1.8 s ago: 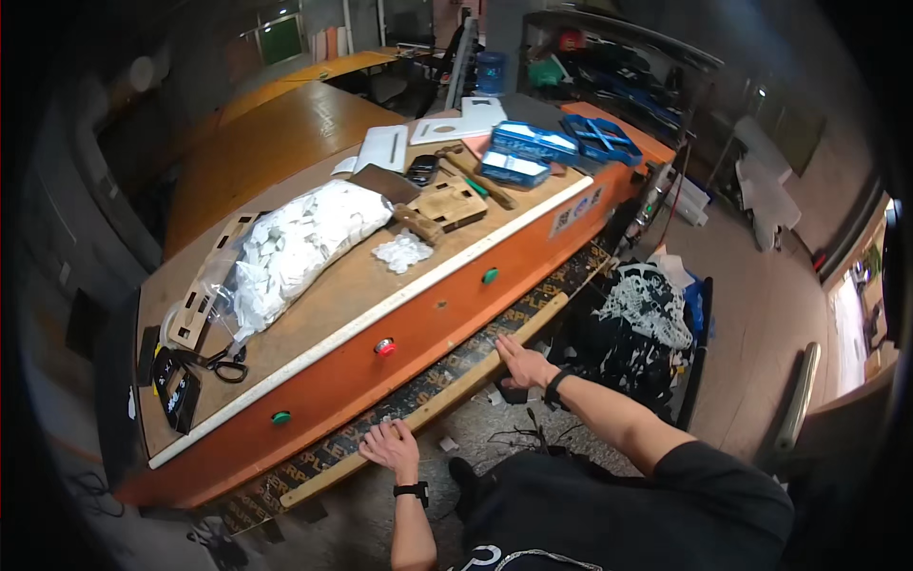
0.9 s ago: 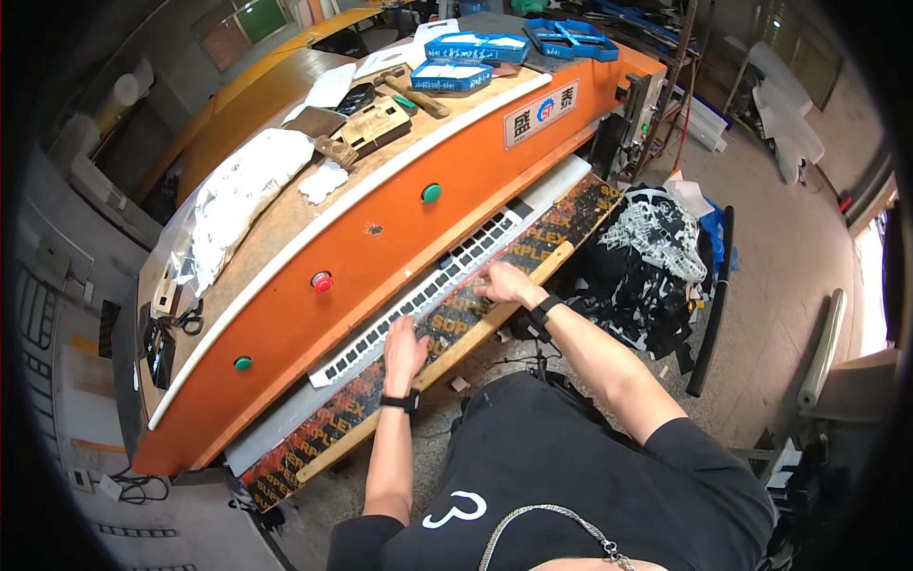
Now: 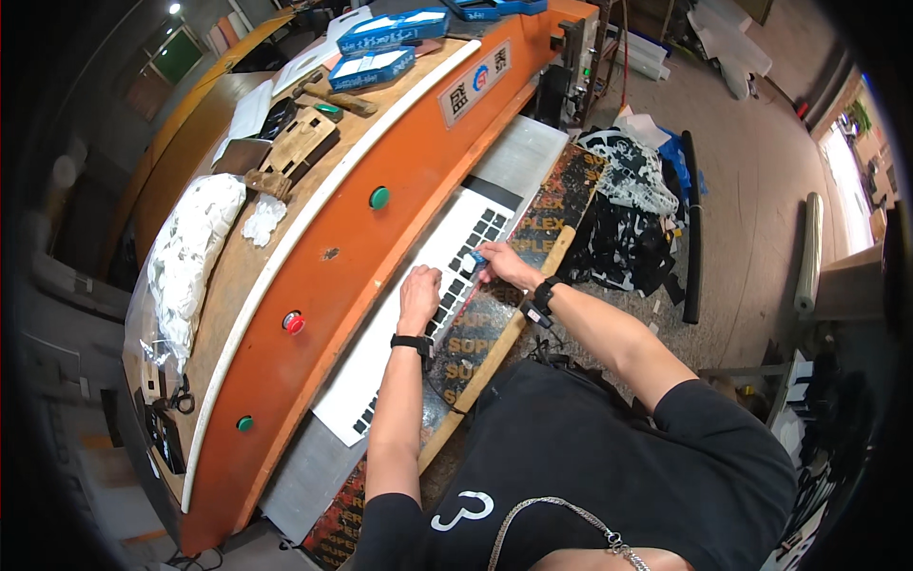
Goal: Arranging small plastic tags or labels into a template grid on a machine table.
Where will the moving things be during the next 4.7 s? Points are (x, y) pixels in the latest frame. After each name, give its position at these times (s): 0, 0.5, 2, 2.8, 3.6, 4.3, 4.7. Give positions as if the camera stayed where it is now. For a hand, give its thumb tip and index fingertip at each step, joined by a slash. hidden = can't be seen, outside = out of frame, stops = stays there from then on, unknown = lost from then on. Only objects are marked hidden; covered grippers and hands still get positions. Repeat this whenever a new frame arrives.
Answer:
small blue cutting die: (475, 260) (491, 282) (493, 278) (489, 278) (487, 278) (486, 282) (482, 284)
small stack of white tags: (468, 264) (485, 285) (482, 279) (482, 281) (472, 285) (153, 397) hidden
left hand: (434, 285)/(436, 281) (433, 285)/(437, 279) (484, 287)/(477, 274) (489, 287)/(480, 269) (479, 286)/(472, 279) (156, 392)/(151, 394) (143, 377)/(136, 369)
right hand: (479, 249)/(471, 256) (494, 266)/(488, 264) (497, 262)/(494, 270) (492, 265)/(491, 266) (493, 263)/(488, 266) (490, 265)/(488, 271) (485, 268)/(484, 274)

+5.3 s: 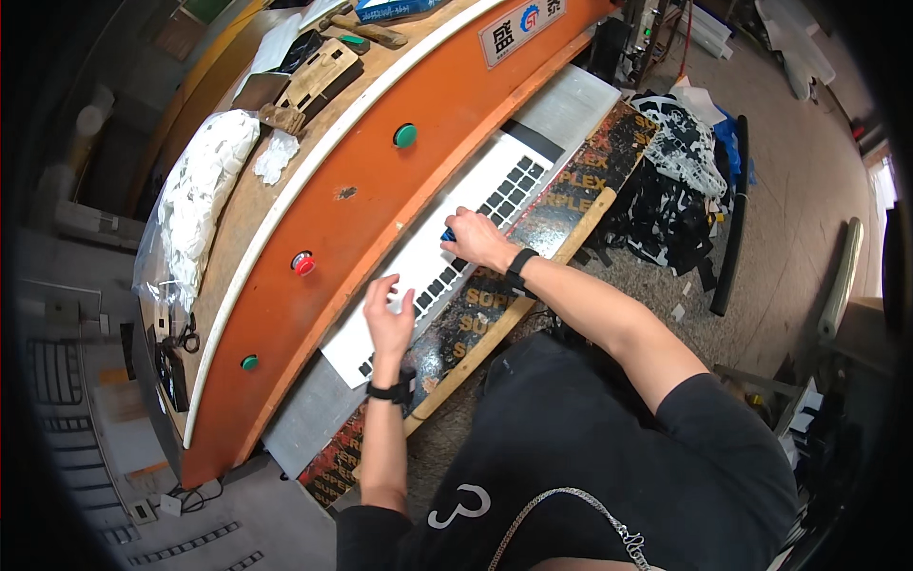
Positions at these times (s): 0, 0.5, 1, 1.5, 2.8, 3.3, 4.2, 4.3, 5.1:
black sliding board with wooden handle: (485, 297) (485, 297) (516, 261) (503, 249) (454, 276) (440, 287) (524, 287) stops
small blue cutting die: (449, 234) (446, 242) (443, 244) (433, 233) hidden hidden (446, 228) (443, 231) (529, 248)
left hand: (411, 292)/(398, 277) (457, 252)/(439, 240) (452, 251)/(439, 241) (444, 244)/(425, 235) (348, 378)/(351, 381) (391, 354)/(384, 353) (435, 265)/(430, 241) (436, 262)/(434, 240) (459, 248)/(464, 249)
right hand: (445, 247)/(453, 228) (527, 238)/(535, 233) (529, 241)/(536, 238) (521, 230)/(527, 226) (495, 230)/(496, 226) (498, 265)/(492, 231) (451, 237)/(456, 215) (447, 238)/(453, 215) (531, 229)/(520, 238)

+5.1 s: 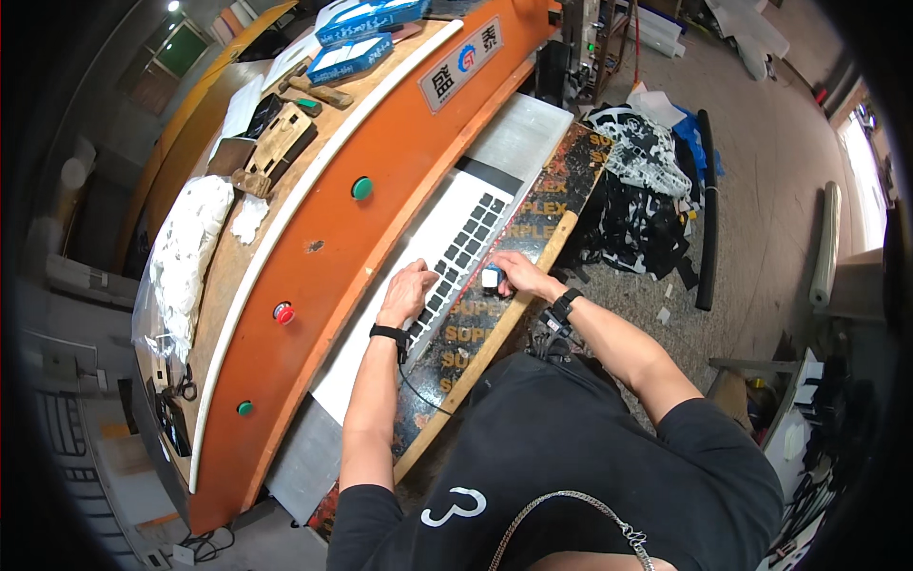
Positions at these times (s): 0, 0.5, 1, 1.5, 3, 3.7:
small blue cutting die: (492, 276) (493, 273) (487, 272) (489, 270) (485, 279) (446, 278)
small stack of white tags: (489, 280) (487, 276) (481, 276) (483, 273) (162, 389) hidden
left hand: (426, 284)/(431, 284) (427, 289)/(431, 284) (476, 286)/(472, 271) (485, 279)/(477, 267) (168, 383)/(163, 385) (321, 332)/(316, 329)
right hand: (491, 258)/(483, 268) (494, 256)/(481, 264) (489, 257)/(479, 265) (491, 258)/(482, 265) (484, 265)/(480, 275) (439, 284)/(443, 272)

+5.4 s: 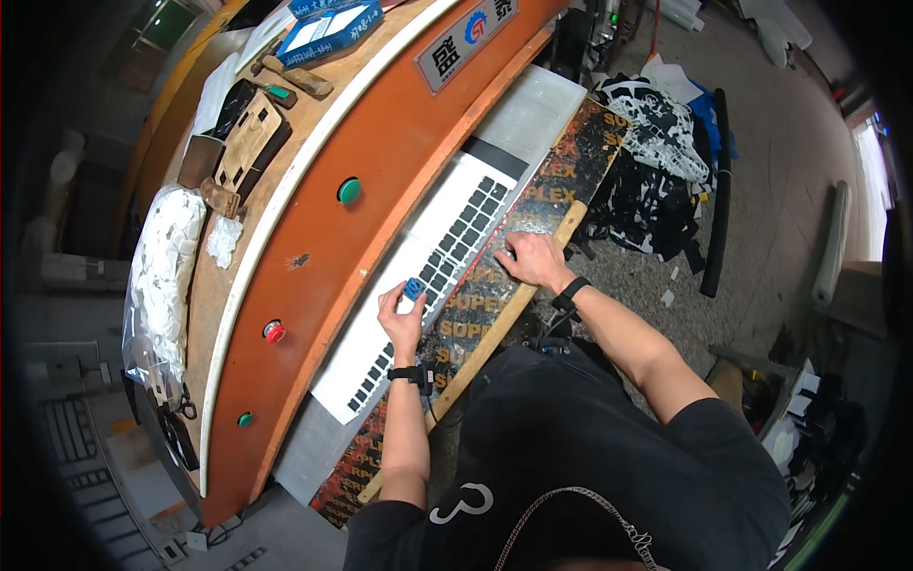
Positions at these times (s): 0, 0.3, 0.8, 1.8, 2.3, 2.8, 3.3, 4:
black sliding board with wooden handle: (482, 300) (473, 297) (438, 324) (417, 324) (407, 327) (438, 316) (483, 318) (483, 318)
small blue cutting die: (414, 288) (411, 278) hidden hidden hidden hidden (435, 272) (519, 281)
left hand: (422, 296)/(405, 282) (421, 291)/(393, 274) (417, 396)/(408, 390) (406, 408)/(381, 409) (399, 409)/(375, 405) (403, 377)/(392, 373) (422, 319)/(424, 302) (443, 309)/(448, 307)
right hand: (498, 254)/(514, 250) (499, 243)/(514, 240) (477, 276)/(490, 257) (482, 301)/(467, 267) (473, 298)/(466, 260) (468, 287)/(475, 266) (430, 294)/(437, 263) (528, 271)/(520, 270)

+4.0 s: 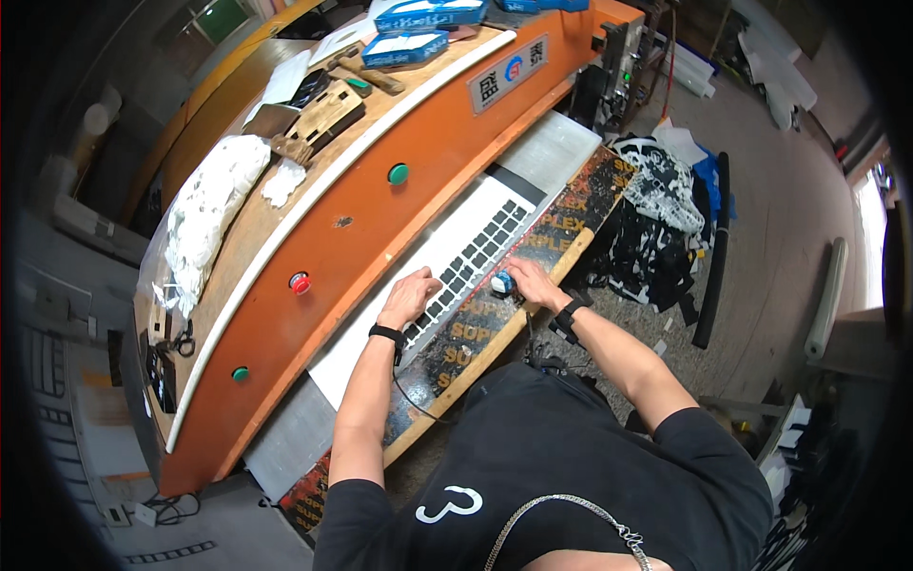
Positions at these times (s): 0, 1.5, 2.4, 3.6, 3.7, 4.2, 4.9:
black sliding board with wooden handle: (481, 317) (481, 317) (481, 317) (481, 317) (481, 317) (481, 317) (462, 311)
small blue cutting die: (504, 283) (487, 271) (494, 273) (483, 292) (480, 294) (407, 299) (403, 291)
small stack of white tags: (498, 285) (481, 273) (359, 316) hidden hidden hidden hidden
left hand: (431, 291)/(436, 290) (488, 282)/(483, 264) (370, 314)/(359, 310) (486, 301)/(479, 284) (483, 303)/(477, 287) (415, 303)/(402, 291) (411, 295)/(397, 282)
right hand: (509, 267)/(504, 269) (497, 257)/(489, 260) (494, 259)/(488, 264) (481, 292)/(487, 270) (484, 293)/(491, 273) (477, 287)/(487, 272) (472, 280)/(485, 266)

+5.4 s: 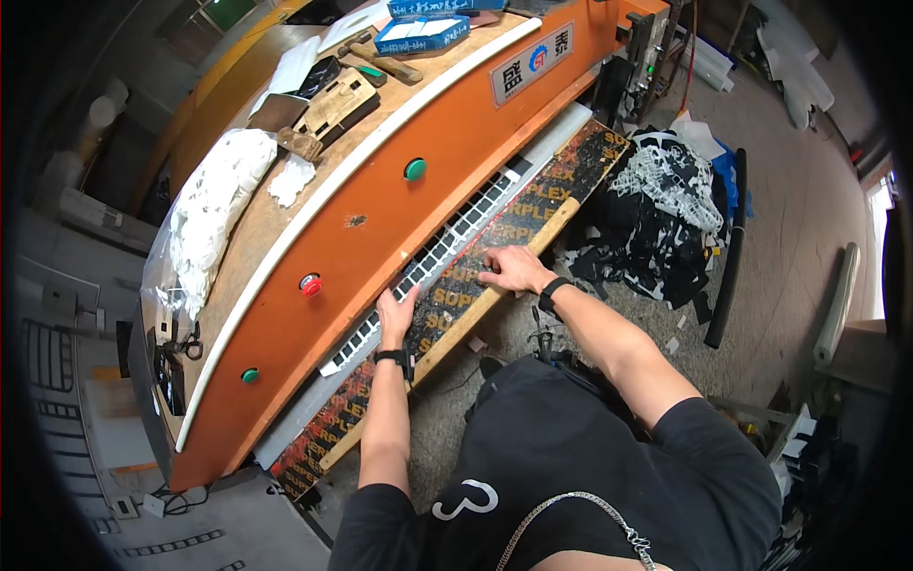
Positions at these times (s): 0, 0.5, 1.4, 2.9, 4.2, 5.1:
black sliding board with wooden handle: (456, 290) (437, 304) (413, 298) (463, 300) stops
small blue cutting die: hidden hidden hidden (423, 264) (476, 268) (475, 268)
left hand: (416, 288)/(392, 276) (271, 391)/(275, 393) (383, 372)/(359, 361) (362, 303)/(360, 289) (408, 280)/(412, 277) (407, 282)/(412, 278)
right hand: (482, 277)/(492, 266) (438, 209)/(443, 206) (472, 279)/(468, 249) (417, 268)/(428, 256) (480, 260)/(470, 264) (481, 259)/(470, 259)

